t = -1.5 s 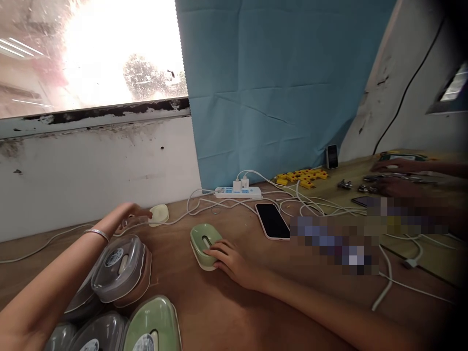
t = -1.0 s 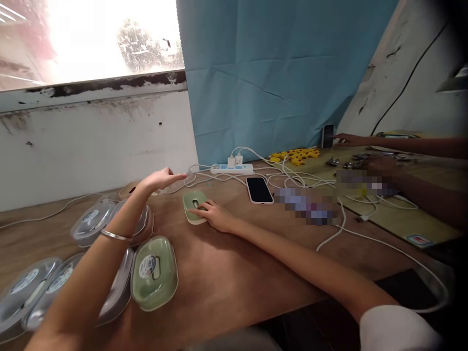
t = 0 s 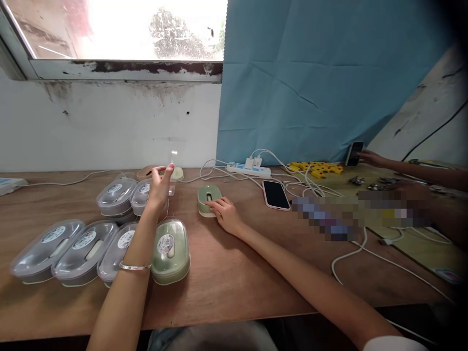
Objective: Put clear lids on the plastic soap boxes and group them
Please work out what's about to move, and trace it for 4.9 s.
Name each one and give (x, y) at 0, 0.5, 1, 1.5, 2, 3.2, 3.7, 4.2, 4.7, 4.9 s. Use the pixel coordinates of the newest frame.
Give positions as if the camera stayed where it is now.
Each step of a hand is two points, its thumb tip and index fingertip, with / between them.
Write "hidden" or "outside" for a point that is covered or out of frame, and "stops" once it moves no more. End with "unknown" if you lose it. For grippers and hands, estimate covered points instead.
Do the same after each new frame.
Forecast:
green soap box with cream base: (209, 200) (209, 205) (209, 213) (212, 214) (210, 213) (220, 194) stops
clear lid with round sticker: (168, 171) (181, 174) (209, 199) (212, 201) (210, 202) (220, 188) stops
cream soap box base: (177, 174) (177, 174) (177, 174) (177, 174) (177, 174) (177, 172) (192, 181) (213, 223) (217, 228) (218, 229)
pink slotted soap box insert: (146, 173) (146, 173) (146, 173) (146, 173) (146, 173) (153, 166) (156, 142) (211, 196) (208, 207) (210, 208)
left hand: (171, 165)/(167, 168) (191, 171)/(180, 175) (215, 199)/(204, 192) (219, 201)/(207, 194) (218, 201)/(210, 196) (152, 177)/(151, 175) (154, 153)/(150, 153) (210, 210)/(207, 210) (228, 225)/(219, 221) (226, 225)/(216, 220)
right hand: (212, 208)/(204, 205) (217, 215)/(213, 204) (220, 210)/(221, 194) (222, 216)/(221, 193) (213, 217)/(216, 196) (177, 178)/(177, 175) (202, 190)/(199, 192) (223, 227)/(224, 215) (224, 214)/(224, 211) (224, 218)/(225, 212)

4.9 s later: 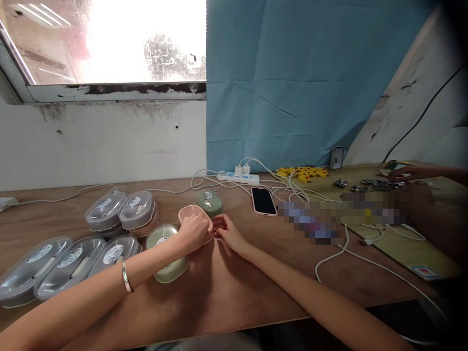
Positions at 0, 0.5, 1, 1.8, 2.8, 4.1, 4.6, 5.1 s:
cream soap box base: (205, 239) (202, 238) (191, 236) (191, 239) (195, 240) hidden hidden hidden
pink slotted soap box insert: (194, 218) (192, 218) (190, 220) (190, 224) (192, 226) (190, 204) (185, 204) (189, 226)
clear lid with round sticker: hidden hidden hidden hidden hidden hidden (132, 170) (197, 218)
left hand: (212, 234)/(203, 230) (209, 232)/(203, 221) (187, 213)/(183, 214) (187, 217)/(185, 214) (201, 211)/(199, 209) unknown
right hand: (212, 227)/(212, 221) (215, 233)/(209, 220) (193, 238)/(198, 208) (190, 246)/(199, 212) (194, 244)/(203, 215) (204, 249)/(198, 222) (199, 248)/(201, 216) (195, 246)/(206, 209)

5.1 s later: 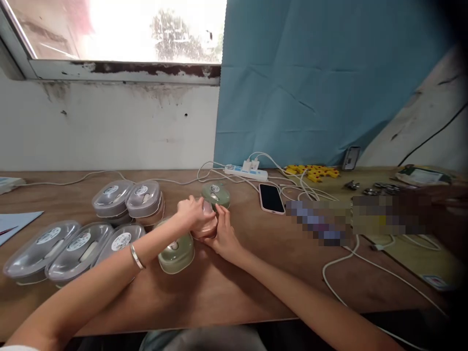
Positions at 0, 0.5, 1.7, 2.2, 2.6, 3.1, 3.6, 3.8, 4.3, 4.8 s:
green soap box with cream base: (216, 196) (216, 196) (216, 196) (213, 194) (187, 186) (172, 200) (167, 192) stops
clear lid with round sticker: (216, 191) (216, 191) (216, 191) (213, 189) (187, 181) (171, 193) (167, 184) stops
pink slotted soap box insert: (205, 223) (212, 224) (170, 212) (159, 215) stops
clear lid with round sticker: (205, 212) (206, 212) (178, 203) (175, 203) (175, 203) hidden hidden hidden hidden hidden
gray soap box with clear lid: (42, 251) (42, 251) hidden (67, 243) (62, 245) (61, 246) (61, 246) (57, 247) (123, 247) (187, 247)
green soap box with clear lid: (175, 249) (175, 249) (175, 249) (175, 249) (175, 249) (175, 249) (175, 249) (175, 249) (182, 233) (225, 200)
right hand: (201, 240)/(214, 204) (201, 240)/(212, 205) (189, 222)/(191, 198) (209, 203)/(215, 187) (181, 196)/(192, 180) (187, 221)/(178, 193) (173, 208)/(177, 181) (166, 244)/(168, 216) (177, 259)/(177, 230) (220, 212)/(226, 193)

